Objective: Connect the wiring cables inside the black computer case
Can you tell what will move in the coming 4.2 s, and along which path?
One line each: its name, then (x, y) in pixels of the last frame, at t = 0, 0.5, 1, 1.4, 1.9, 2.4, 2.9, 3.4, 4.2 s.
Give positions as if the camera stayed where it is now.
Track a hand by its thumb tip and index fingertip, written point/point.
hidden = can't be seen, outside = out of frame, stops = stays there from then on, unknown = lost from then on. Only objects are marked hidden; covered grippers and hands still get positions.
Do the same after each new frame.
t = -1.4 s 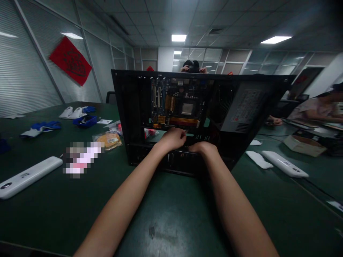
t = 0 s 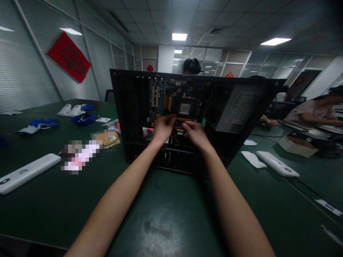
power cable with black connector and multicolored wires: (179, 126) (178, 126) (179, 127) (178, 131) (179, 135) (179, 134) (180, 134) (180, 135) hidden
left hand: (174, 119)/(177, 117) (175, 123)/(178, 121) (173, 124)/(175, 121) (172, 129)/(176, 127) (173, 133)/(175, 132) (173, 133)/(174, 132) (173, 133)/(173, 134) (173, 132)/(173, 133) (179, 132)/(180, 128)
right hand: (182, 124)/(181, 130) (183, 124)/(180, 128) (184, 126)/(184, 124) (184, 130)/(181, 129) (185, 134)/(183, 133) (186, 134)/(183, 134) (186, 135)/(184, 136) (186, 134)/(185, 134) (182, 128)/(181, 132)

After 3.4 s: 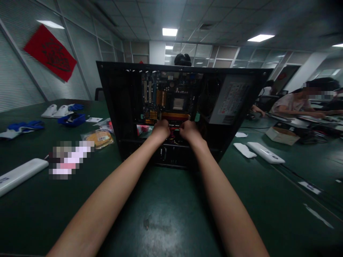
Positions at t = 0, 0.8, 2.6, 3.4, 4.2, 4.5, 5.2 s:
power cable with black connector and multicolored wires: (175, 131) hidden (178, 136) (172, 131) (188, 109) (196, 100) (193, 113)
left hand: (168, 128)/(168, 129) (174, 128)/(175, 124) (178, 128)/(180, 128) (172, 107)/(173, 119) (181, 110)/(179, 109) (193, 110)/(192, 97) (194, 121)/(201, 97)
right hand: (181, 130)/(180, 129) (176, 124)/(175, 127) (178, 118)/(178, 130) (170, 125)/(167, 116) (196, 111)/(191, 103) (202, 93)/(198, 89) (193, 106)/(192, 104)

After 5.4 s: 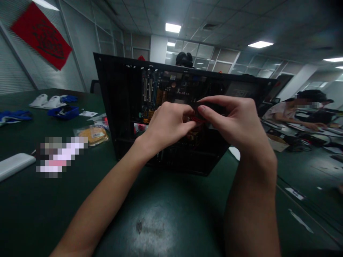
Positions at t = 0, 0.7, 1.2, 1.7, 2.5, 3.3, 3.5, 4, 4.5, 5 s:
power cable with black connector and multicolored wires: (196, 114) (200, 116) (196, 117) (198, 119) (194, 116) (195, 118) (196, 120) (212, 112) (215, 113) (213, 114)
left hand: (195, 123)/(197, 118) (199, 122)/(197, 121) (189, 124)/(185, 125) (203, 121)/(200, 120) (197, 110)/(195, 119) (194, 111)/(192, 119) (195, 113)/(194, 126) (148, 117)/(148, 116) (76, 150)/(66, 145) (76, 153)/(60, 141)
right hand: (198, 110)/(196, 106) (198, 105)/(196, 107) (194, 102)/(192, 113) (198, 105)/(195, 107) (194, 107)/(192, 106) (190, 115)/(181, 108) (191, 117)/(185, 113) (212, 108)/(205, 99) (217, 108)/(209, 98) (216, 109)/(207, 101)

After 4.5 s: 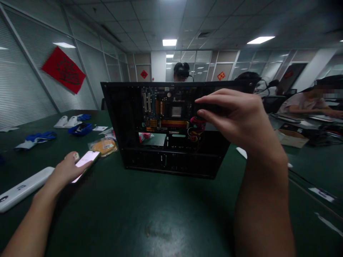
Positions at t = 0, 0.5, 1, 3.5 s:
right hand: (200, 113)/(192, 106) (200, 114)/(190, 108) (200, 114)/(190, 109) (195, 116)/(186, 112)

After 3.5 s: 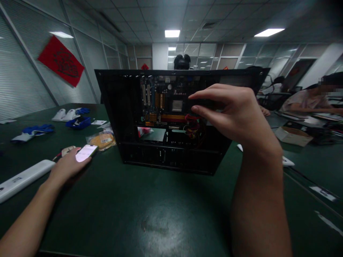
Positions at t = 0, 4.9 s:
power cable with black connector and multicolored wires: (196, 114) (187, 112)
right hand: (197, 108)/(187, 103) (187, 107)/(178, 102)

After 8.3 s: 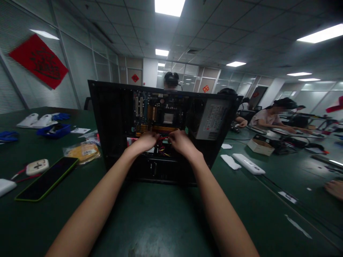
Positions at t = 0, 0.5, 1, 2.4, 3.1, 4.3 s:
left hand: (160, 135)/(159, 143) (160, 142)/(159, 146) (160, 143)/(160, 147) (159, 141)/(160, 146) (160, 141)/(159, 146) (163, 143)/(163, 142)

